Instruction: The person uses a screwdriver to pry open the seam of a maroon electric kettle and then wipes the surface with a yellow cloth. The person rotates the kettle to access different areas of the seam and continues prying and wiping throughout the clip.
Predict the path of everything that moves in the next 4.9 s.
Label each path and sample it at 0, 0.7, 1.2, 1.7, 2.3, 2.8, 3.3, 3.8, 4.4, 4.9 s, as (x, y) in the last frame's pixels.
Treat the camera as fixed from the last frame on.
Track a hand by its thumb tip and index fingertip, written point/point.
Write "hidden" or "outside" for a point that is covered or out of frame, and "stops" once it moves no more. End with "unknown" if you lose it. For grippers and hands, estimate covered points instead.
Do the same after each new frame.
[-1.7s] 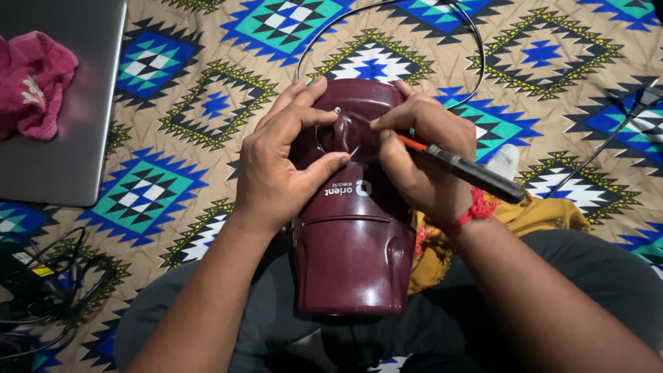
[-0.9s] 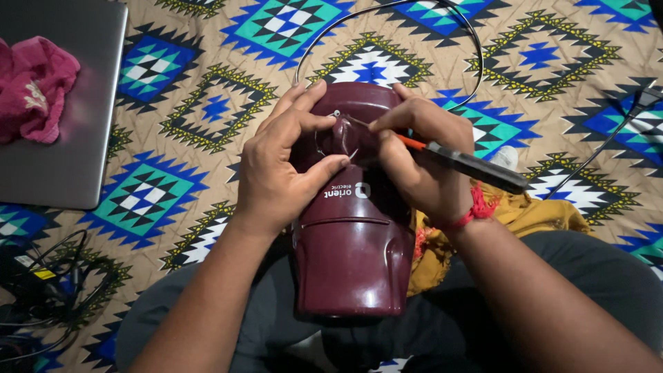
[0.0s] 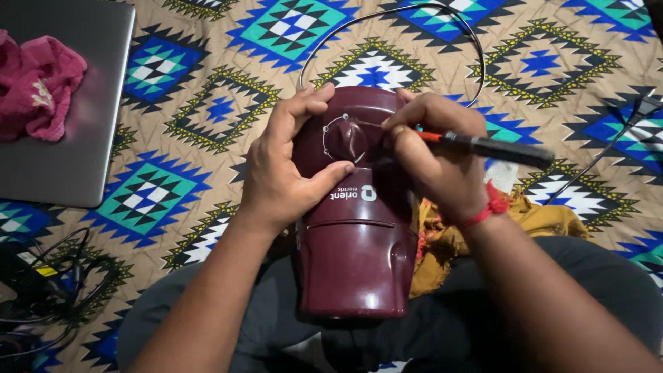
black and orange screwdriver: (450, 139) (436, 89) (513, 67) (437, 120) (431, 109) (447, 115) (416, 124) stops
yellow cloth with red embroidery: (497, 232) (497, 232) (497, 232) (497, 232) (497, 232) (497, 232) (464, 224) (483, 162) (416, 176) (512, 171)
left hand: (352, 167)/(320, 110) (359, 175)/(332, 117) (347, 172)/(336, 119) (363, 172)/(360, 128) (374, 173)/(362, 121) (364, 167)/(343, 127) (353, 165)/(342, 123) (357, 166)/(346, 124) (348, 162)/(341, 124) (354, 169)/(347, 127)
right hand: (403, 127)/(393, 127) (402, 114)/(397, 110) (483, 85)/(480, 105) (437, 141)/(451, 151) (442, 124)/(448, 135) (446, 134)/(461, 141) (447, 210)/(449, 187) (511, 101)/(496, 94) (361, 178)/(362, 166) (547, 92)/(537, 104)

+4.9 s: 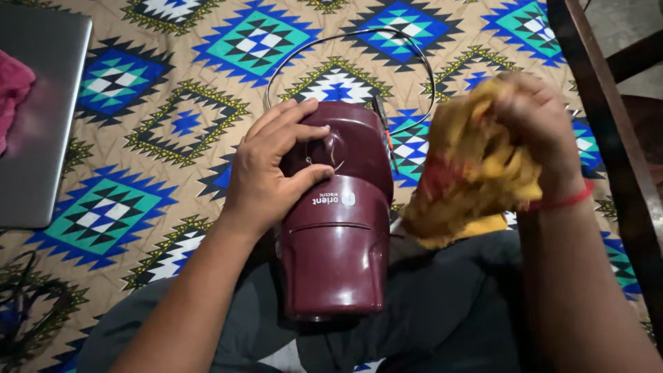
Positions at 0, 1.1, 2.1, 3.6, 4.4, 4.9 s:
black and orange screwdriver: (386, 131) hidden hidden (418, 99) (401, 200) (397, 192)
yellow cloth with red embroidery: (471, 166) (460, 190) (409, 188) (484, 204) stops
right hand: (493, 103)/(486, 113) (346, 146)/(330, 127) (372, 159)/(347, 139) (412, 99)/(410, 104) (365, 186)/(358, 176) (361, 178)/(355, 167)

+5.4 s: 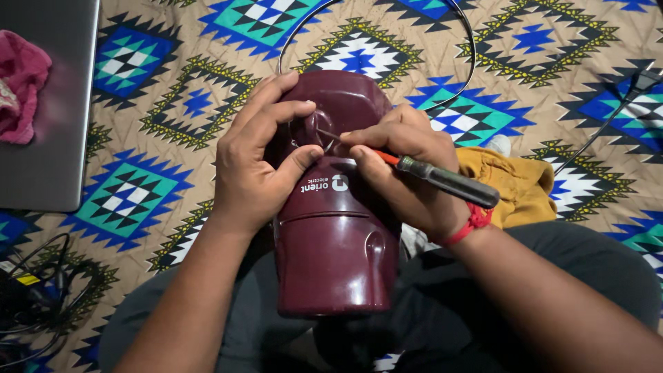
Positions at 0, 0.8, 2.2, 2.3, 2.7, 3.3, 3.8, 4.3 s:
black and orange screwdriver: (404, 164) (408, 157) (412, 149) (413, 144) (414, 133) (412, 137) (414, 139) (415, 133)
right hand: (360, 154)/(352, 140) (361, 161)/(348, 144) (368, 156)/(353, 142) (365, 152)/(355, 134) (364, 153)/(355, 140) (361, 152)/(355, 138) (362, 145)/(357, 132) (362, 142)/(356, 127)

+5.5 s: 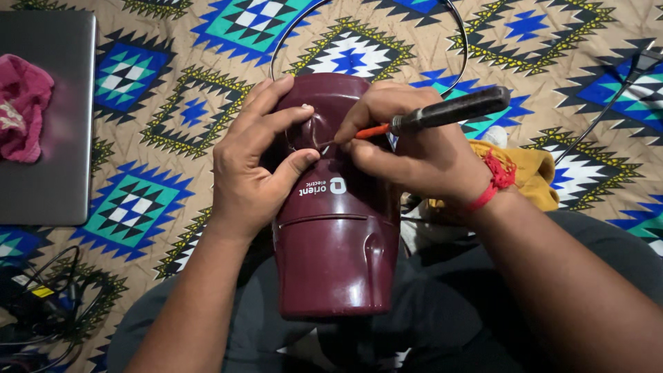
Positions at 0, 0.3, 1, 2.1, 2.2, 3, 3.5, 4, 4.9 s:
black and orange screwdriver: (401, 124) (398, 124) (400, 125) (404, 160) (406, 153) (406, 130) stops
right hand: (356, 151)/(350, 140) (354, 148)/(345, 135) (356, 149)/(345, 139) (352, 162)/(363, 153) (350, 159)/(361, 152) (356, 152)/(350, 143) (353, 152)/(344, 140) stops

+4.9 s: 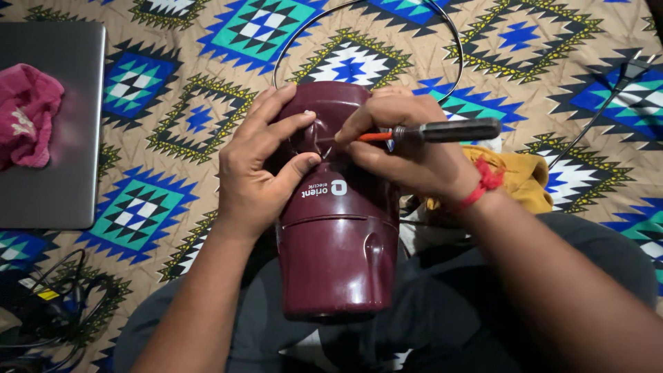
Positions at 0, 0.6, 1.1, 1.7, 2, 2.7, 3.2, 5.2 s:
black and orange screwdriver: (404, 135) (408, 137) (406, 134) (399, 144) (405, 139) (406, 136) (480, 29) hidden
yellow cloth with red embroidery: (506, 183) (506, 183) (506, 183) (506, 183) (506, 183) (506, 183) (506, 183) (412, 123)
right hand: (352, 151)/(346, 140) (356, 148)/(349, 138) (355, 154)/(350, 146) (356, 164)/(351, 155) (358, 161)/(355, 152) (357, 160)/(353, 149) (430, 61)/(430, 70) (409, 166)/(392, 146)

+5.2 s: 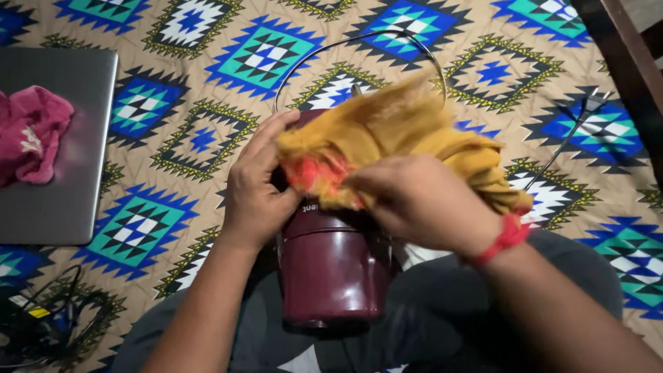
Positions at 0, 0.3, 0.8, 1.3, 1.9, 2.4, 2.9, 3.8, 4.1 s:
yellow cloth with red embroidery: (399, 147) (426, 161) (430, 174) (404, 164) (461, 118) (419, 150) (419, 173) (396, 151) (396, 147)
left hand: (316, 175)/(305, 138) (318, 176)/(304, 139) (309, 175)/(302, 138) (315, 176)/(301, 138) (319, 175)/(308, 138) (317, 174)/(303, 135) (329, 168)/(310, 136) (284, 149)/(285, 145) (277, 153)/(280, 153)
right hand: (397, 185)/(381, 167) (354, 154)/(357, 125) (335, 172)/(320, 158) (343, 163)/(323, 142) (540, 31)/(542, 12) (360, 155)/(348, 125) (378, 133)/(377, 126) (347, 202)/(338, 187) (340, 195)/(335, 164)

